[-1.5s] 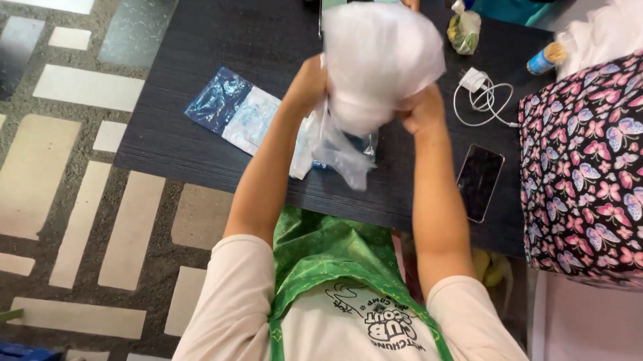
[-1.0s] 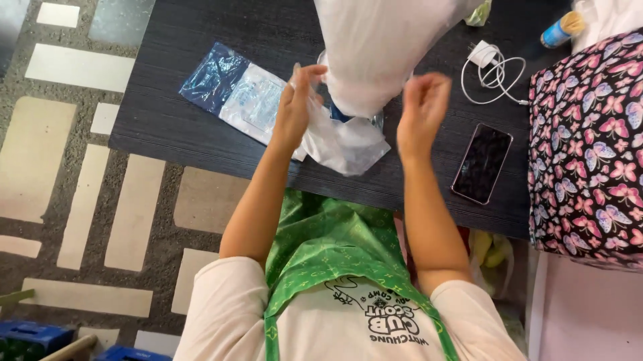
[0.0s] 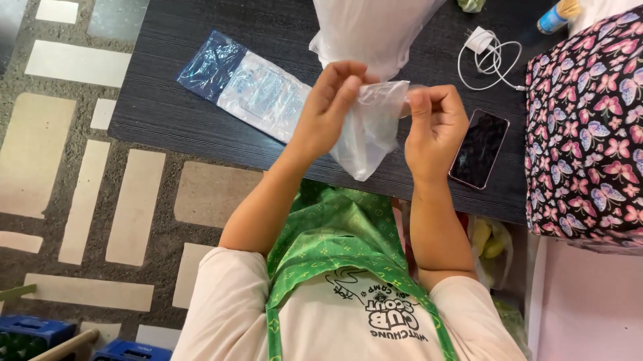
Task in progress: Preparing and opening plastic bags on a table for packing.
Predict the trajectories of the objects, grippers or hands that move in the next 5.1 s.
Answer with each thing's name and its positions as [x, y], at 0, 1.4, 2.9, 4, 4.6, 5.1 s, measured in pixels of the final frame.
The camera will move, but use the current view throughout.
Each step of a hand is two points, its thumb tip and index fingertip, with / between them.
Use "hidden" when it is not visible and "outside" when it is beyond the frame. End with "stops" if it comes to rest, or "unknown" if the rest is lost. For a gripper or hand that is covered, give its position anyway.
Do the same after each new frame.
thin translucent plastic bag: [370, 125] [302, 153] [384, 34] [373, 14] stops
thin translucent plastic bag: hidden hidden hidden [343, 141] [351, 132] [370, 126]
left hand: [360, 80]/[369, 70] [307, 91]/[311, 80] outside [342, 100]/[340, 90] [367, 105]/[360, 98] [371, 90]/[375, 90]
right hand: [414, 88]/[411, 104] [325, 77]/[343, 95] outside [360, 112]/[357, 121] [367, 93]/[369, 95] [440, 62]/[422, 91]

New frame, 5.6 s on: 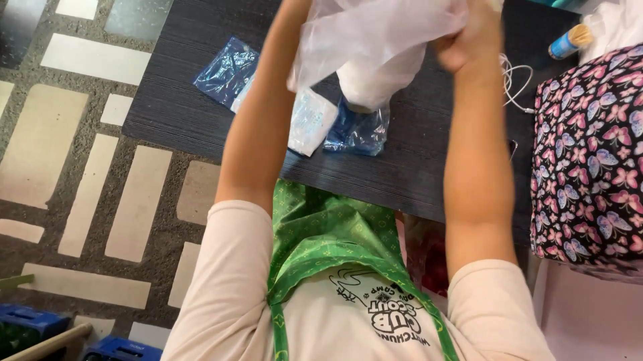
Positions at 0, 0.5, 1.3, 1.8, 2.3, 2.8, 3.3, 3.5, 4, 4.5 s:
blue and clear packet of plastic bags: [293, 112] [293, 112] [244, 105] [230, 138] [240, 139] [253, 120] [260, 84] [275, 80] [271, 94] [271, 94]
thin translucent plastic bag: [372, 30] [388, 53] [396, 46] stops
thin translucent plastic bag: hidden hidden hidden hidden hidden hidden [299, 144] [340, 153] [386, 160] [381, 138]
left hand: outside/[353, 3] [342, 59]/[343, 56] [246, 124]/[234, 115] [290, 134]/[288, 125] [293, 133]/[285, 123] [309, 135]/[276, 115] [277, 123]/[275, 107] [285, 133]/[271, 104] [391, 138]/[378, 135] [351, 109]/[348, 116]
right hand: outside/[459, 12] [416, 57]/[421, 44] [308, 139]/[309, 137] [307, 132]/[304, 128] [306, 132]/[292, 137] [295, 132]/[301, 131] [324, 128]/[321, 126] [376, 104]/[374, 101] [423, 99]/[428, 86] [443, 137]/[444, 139]

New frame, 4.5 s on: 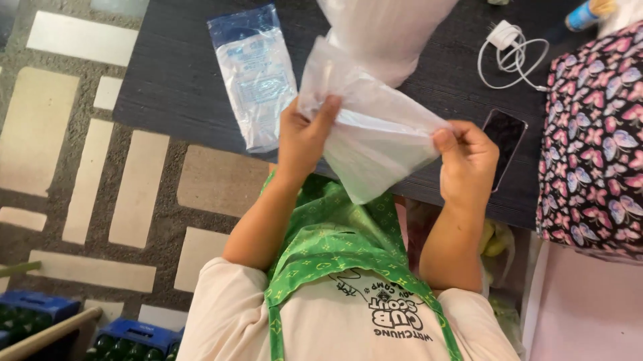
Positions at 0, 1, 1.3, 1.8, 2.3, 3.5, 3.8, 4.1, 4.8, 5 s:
thin translucent plastic bag: [370, 130] [400, 157] [355, 172] [333, 188] [367, 165] [376, 175] [380, 153] [394, 149] [391, 182] [389, 201]
left hand: [337, 100]/[334, 108] [419, 107]/[432, 105] [378, 56]/[391, 74] [394, 99]/[394, 82] [399, 91]/[394, 85] [402, 113]/[400, 107] [394, 85]/[401, 83] [391, 90]/[405, 75] [400, 129]/[401, 108] [340, 156]/[345, 150]
right hand: [436, 128]/[437, 129] [441, 120]/[450, 138] [439, 102]/[429, 123] [399, 94]/[407, 89] [413, 89]/[409, 93] [419, 104]/[429, 122] [409, 83]/[413, 93] [425, 79]/[419, 86] [480, 99]/[458, 120] [499, 85]/[482, 120]

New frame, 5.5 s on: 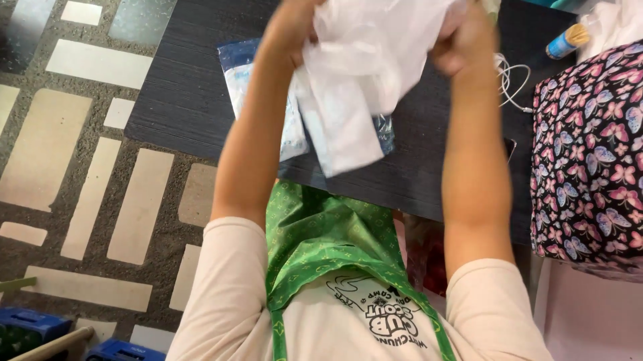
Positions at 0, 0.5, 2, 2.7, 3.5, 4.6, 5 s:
thin translucent plastic bag: hidden hidden [369, 166] [382, 148] [389, 51] [378, 33] [378, 33]
thin translucent plastic bag: hidden hidden hidden hidden hidden [344, 155] [362, 145]
left hand: [317, 17]/[319, 27] [318, 73]/[336, 77] [380, 135]/[369, 124] [381, 143]/[379, 124] [329, 52]/[343, 55] [369, 108]/[365, 88] [365, 87]/[368, 90]
right hand: [450, 4]/[457, 13] [422, 65]/[425, 67] [398, 116]/[393, 118] [460, 96]/[447, 119] [389, 52]/[396, 54] [385, 93]/[379, 119] [397, 102]/[404, 117]

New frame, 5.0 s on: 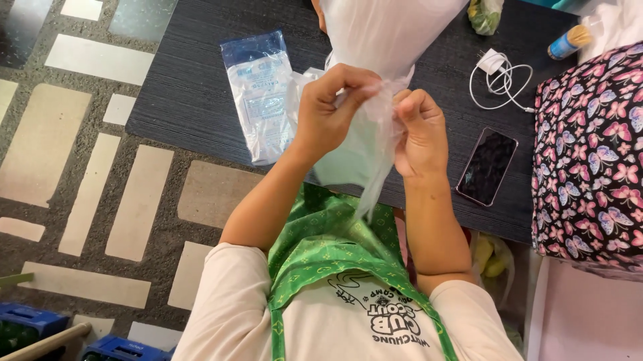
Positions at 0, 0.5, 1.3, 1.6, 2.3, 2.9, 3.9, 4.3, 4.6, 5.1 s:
thin translucent plastic bag: [367, 145] [361, 159] [374, 154] [376, 151] [376, 153] [363, 158] [408, 15] [405, 14] [391, 17] [391, 17]
thin translucent plastic bag: hidden hidden hidden hidden hidden hidden hidden [369, 129] [326, 149] [344, 165]
left hand: [371, 86]/[374, 89] [396, 126]/[394, 112] [396, 103]/[403, 96] [392, 94]/[401, 91] [398, 96]/[409, 93] [408, 101]/[411, 92] outside [340, 55]/[346, 64] [334, 58]/[361, 73] [361, 84]/[370, 87]
right hand: [402, 102]/[409, 117] [407, 98]/[406, 118] [415, 94]/[411, 98] [420, 95]/[411, 102] [411, 98]/[412, 113] [411, 103]/[411, 122] outside [424, 29]/[425, 31] [339, 140]/[361, 94] [379, 117]/[374, 122]

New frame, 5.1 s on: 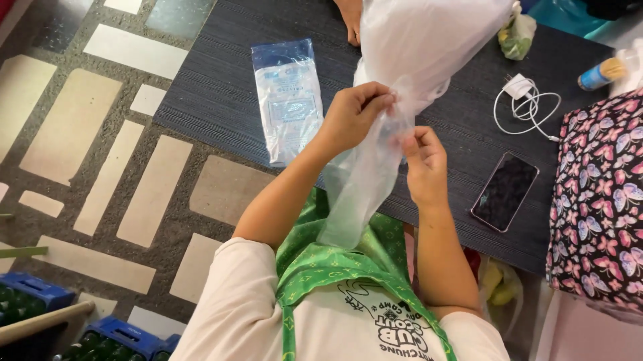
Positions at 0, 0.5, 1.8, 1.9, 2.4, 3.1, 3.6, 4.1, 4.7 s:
thin translucent plastic bag: [364, 175] [405, 135] [401, 184] [396, 174] [424, 55] stops
thin translucent plastic bag: hidden hidden hidden hidden [333, 135] [351, 163] [369, 160] [378, 170] [387, 143]
left hand: [389, 99]/[398, 102] [355, 61]/[337, 82] [352, 137]/[347, 134] [362, 99]/[347, 113] [369, 24]/[362, 40] [355, 73]/[365, 78] [387, 117]/[387, 108] [406, 135]/[402, 128] [417, 125]/[385, 122]
right hand: [404, 132]/[398, 137] [484, 101]/[486, 109] [507, 112]/[492, 140] [471, 131]/[463, 138] [471, 13]/[472, 28] [460, 75]/[461, 79] [387, 138]/[398, 142] [423, 120]/[418, 125] [449, 119]/[448, 118]

